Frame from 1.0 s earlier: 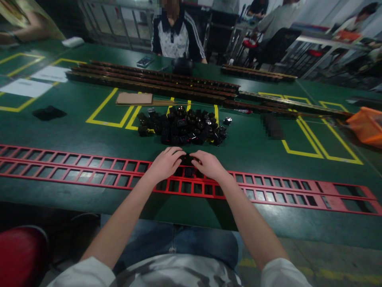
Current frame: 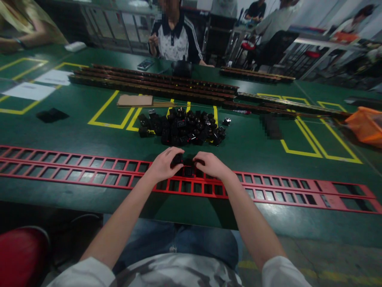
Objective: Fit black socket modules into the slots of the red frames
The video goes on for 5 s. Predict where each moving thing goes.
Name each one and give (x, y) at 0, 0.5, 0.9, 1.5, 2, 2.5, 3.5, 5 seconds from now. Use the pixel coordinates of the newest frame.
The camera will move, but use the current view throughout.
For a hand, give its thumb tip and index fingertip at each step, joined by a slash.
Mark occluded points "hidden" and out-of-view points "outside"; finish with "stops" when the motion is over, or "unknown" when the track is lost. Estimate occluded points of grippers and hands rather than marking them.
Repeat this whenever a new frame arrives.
long red slotted frame: (182, 171) (182, 171) (182, 171) (183, 171) (184, 170) (191, 162) (189, 163) (188, 162)
black socket module: (178, 161) (175, 165) (176, 168) (177, 170) (178, 168) (187, 161) (184, 162) (183, 161)
black socket module: (187, 171) (187, 171) (187, 171) (187, 171) (189, 169) (197, 162) stops
left hand: (181, 163)/(184, 153) (179, 170)/(182, 157) (178, 174)/(186, 163) (164, 164)/(167, 162) (170, 163)/(169, 165) (177, 156)/(177, 158) (189, 167)/(188, 159) (185, 164)/(186, 159)
right hand: (197, 164)/(193, 163) (200, 170)/(196, 169) (200, 170)/(198, 170) (200, 169)/(198, 170) (201, 167)/(199, 170) (208, 160)/(205, 161) (195, 167)/(194, 159) (197, 166)/(197, 160)

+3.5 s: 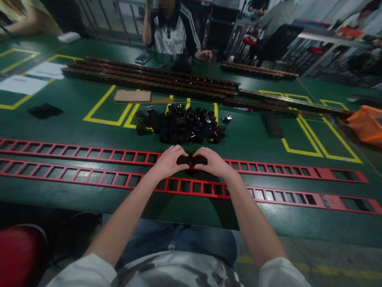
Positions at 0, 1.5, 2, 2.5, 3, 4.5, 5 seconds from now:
left hand: (188, 166)/(187, 157) (183, 162)/(185, 157) (183, 163)/(185, 158) (184, 164)/(184, 157) (184, 164)/(185, 157) (163, 147)/(163, 138) (169, 152)/(167, 145)

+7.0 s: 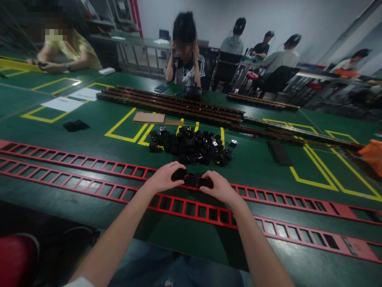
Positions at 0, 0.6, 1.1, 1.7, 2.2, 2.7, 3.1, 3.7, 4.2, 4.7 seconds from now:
black socket module: (178, 175) (179, 175) (180, 178) (179, 178) (179, 179) (179, 178) (178, 178) hidden hidden (178, 161)
left hand: (182, 181)/(185, 170) (183, 182)/(186, 170) (184, 185)/(185, 175) (181, 184)/(185, 175) (182, 185)/(185, 177) (183, 184)/(184, 176) (181, 184)/(181, 177) (164, 185)/(168, 173) (181, 183)/(182, 173) (183, 166)/(182, 157)

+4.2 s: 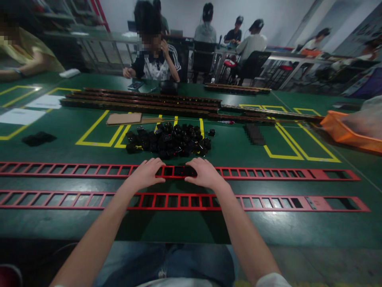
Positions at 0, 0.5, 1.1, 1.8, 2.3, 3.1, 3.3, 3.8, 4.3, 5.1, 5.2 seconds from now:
black socket module: hidden (159, 158) (158, 159) (163, 165) (166, 168) stops
left hand: (164, 177)/(164, 168) (164, 161)/(163, 152) (155, 164)/(162, 154) (165, 169)/(172, 157) (168, 173)/(174, 163) (167, 175)/(174, 165) (167, 174)/(174, 165) (168, 175)/(174, 167) (169, 175)/(174, 167) (167, 170)/(170, 167) (167, 170)/(171, 167)
right hand: (186, 178)/(186, 166) (183, 175)/(184, 166) (184, 174)/(183, 167) (194, 165)/(187, 162) (198, 161)/(193, 160) (202, 160)/(195, 161) (201, 160)/(195, 162) (199, 161)/(193, 163) stops

